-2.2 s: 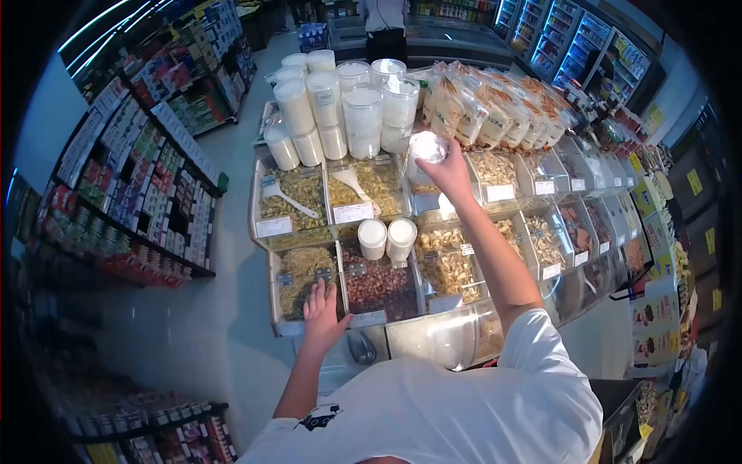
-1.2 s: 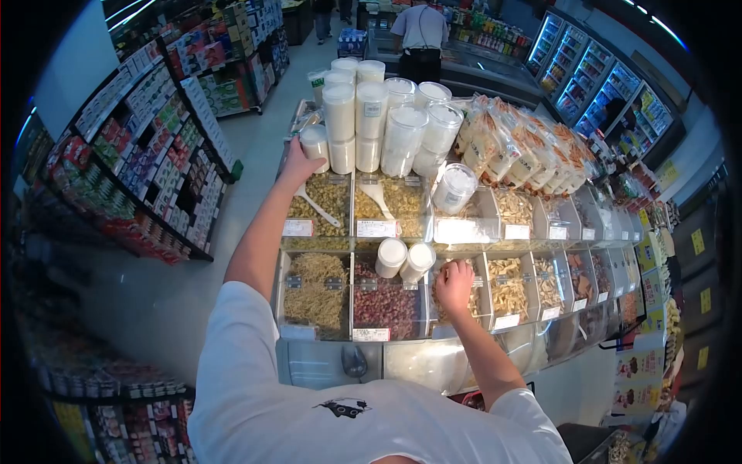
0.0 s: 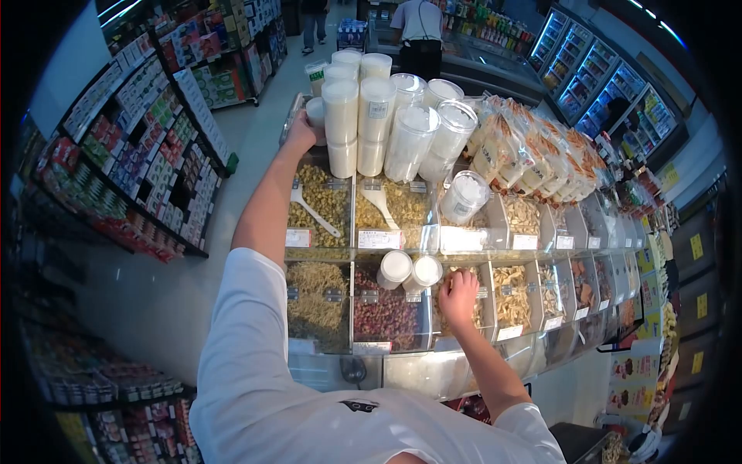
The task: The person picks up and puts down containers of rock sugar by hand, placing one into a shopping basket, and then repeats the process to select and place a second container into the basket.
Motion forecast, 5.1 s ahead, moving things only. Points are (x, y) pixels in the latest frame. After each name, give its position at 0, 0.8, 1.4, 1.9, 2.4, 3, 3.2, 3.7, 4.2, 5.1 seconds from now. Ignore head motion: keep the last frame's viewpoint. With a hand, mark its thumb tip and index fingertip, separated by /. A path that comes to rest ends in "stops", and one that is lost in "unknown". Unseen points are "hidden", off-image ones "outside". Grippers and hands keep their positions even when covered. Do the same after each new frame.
slim jar of white sugar: (394, 269) (394, 269) (394, 269) (395, 270) (338, 241) (311, 75) (318, 72) (322, 75) stops
stack of two slim sugar jars: (342, 131) (342, 131) (342, 131) (342, 131) (342, 131) (342, 131) (342, 131) (342, 131) (342, 131) (314, 128)
left hand: (332, 131)/(315, 111) (296, 134)/(294, 123) (289, 126)/(287, 115) (394, 285)/(384, 249) (341, 249)/(295, 212) (311, 80)/(295, 57) (318, 82)/(303, 59) (318, 100)/(295, 74) (299, 128)/(280, 102) (329, 165)/(313, 147)

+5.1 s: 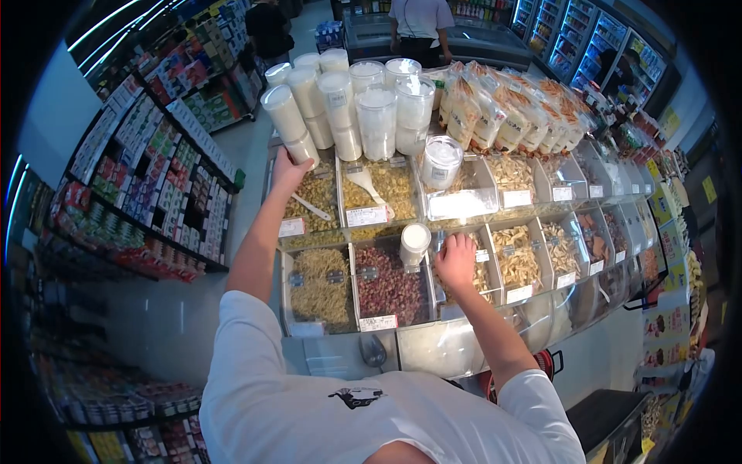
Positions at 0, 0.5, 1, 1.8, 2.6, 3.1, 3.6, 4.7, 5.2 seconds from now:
stack of two slim sugar jars: (291, 128) (275, 131) (268, 131) stops
stack of two slim sugar jars: (341, 118) (341, 118) (341, 118) (341, 118) (341, 115) (302, 124) (296, 126) stops
left hand: (312, 159)/(296, 145) (294, 162)/(280, 150) (289, 162)/(275, 150) (288, 162)/(261, 153) (356, 148)/(336, 139) (322, 152)/(304, 147) (315, 160)/(289, 161) (388, 150)/(362, 135) (392, 133)/(367, 123)

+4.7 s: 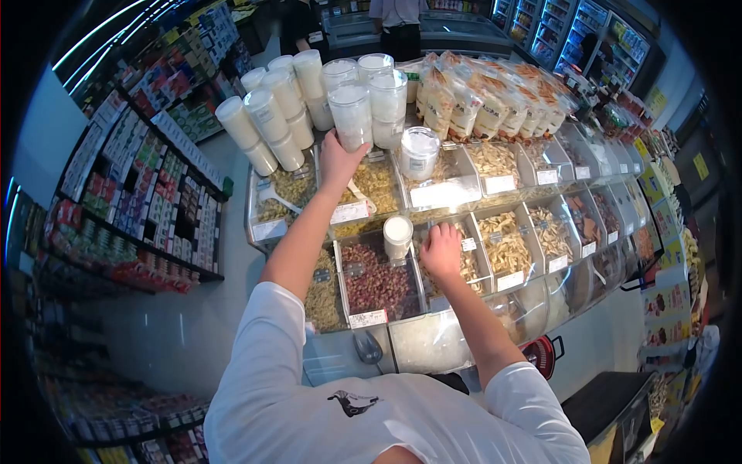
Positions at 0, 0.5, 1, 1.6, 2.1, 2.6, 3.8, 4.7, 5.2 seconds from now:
stack of two slim sugar jars: (274, 131) (274, 131) (274, 131) (271, 125) (282, 124) (310, 110) (315, 103) stops
left hand: (366, 145)/(339, 132) (368, 128)/(343, 120) (371, 126)/(340, 118) (298, 146)/(266, 145) (306, 142)/(280, 141) (332, 130)/(308, 125) (332, 127)/(316, 124) (326, 127)/(311, 120) (323, 126)/(310, 117)

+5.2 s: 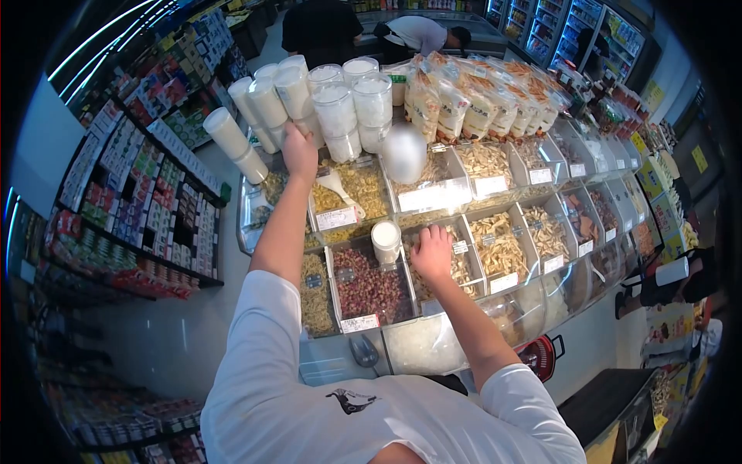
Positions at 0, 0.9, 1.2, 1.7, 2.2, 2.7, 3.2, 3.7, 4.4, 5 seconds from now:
wide clear jar of rock sugar: (403, 153) (403, 153) (403, 153) (401, 156) (303, 152) (309, 153) stops
slim jar of white sugar: (386, 242) (387, 240) (387, 241) (387, 241) (387, 241) (387, 241) (387, 242) (306, 215) (278, 158) (279, 158)
left hand: (310, 133)/(297, 125) (402, 259)/(372, 232) (402, 235)/(377, 203) (417, 171)/(383, 143) (318, 155)/(275, 138) (318, 164)/(281, 147) (401, 259)/(374, 240) (330, 231)/(304, 220) (293, 172)/(269, 164) (300, 244)/(295, 239)

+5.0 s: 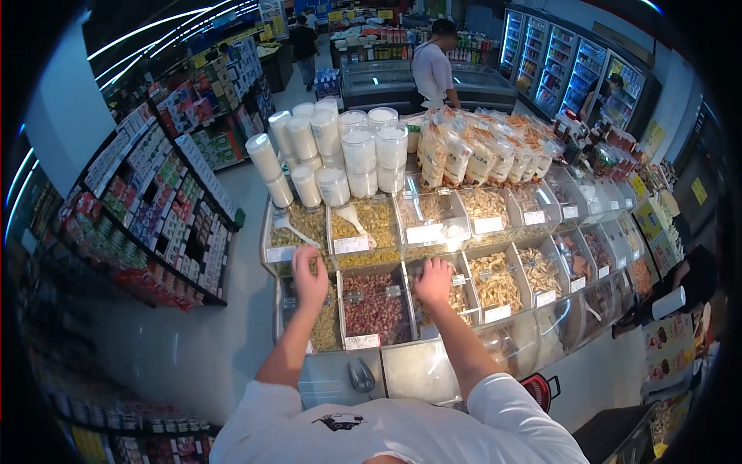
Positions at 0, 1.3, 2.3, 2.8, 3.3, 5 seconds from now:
left hand: (318, 260)/(315, 255) (389, 387)/(397, 388) unknown
right hand: (421, 275)/(427, 267) outside outside outside (518, 459)/(517, 458) unknown

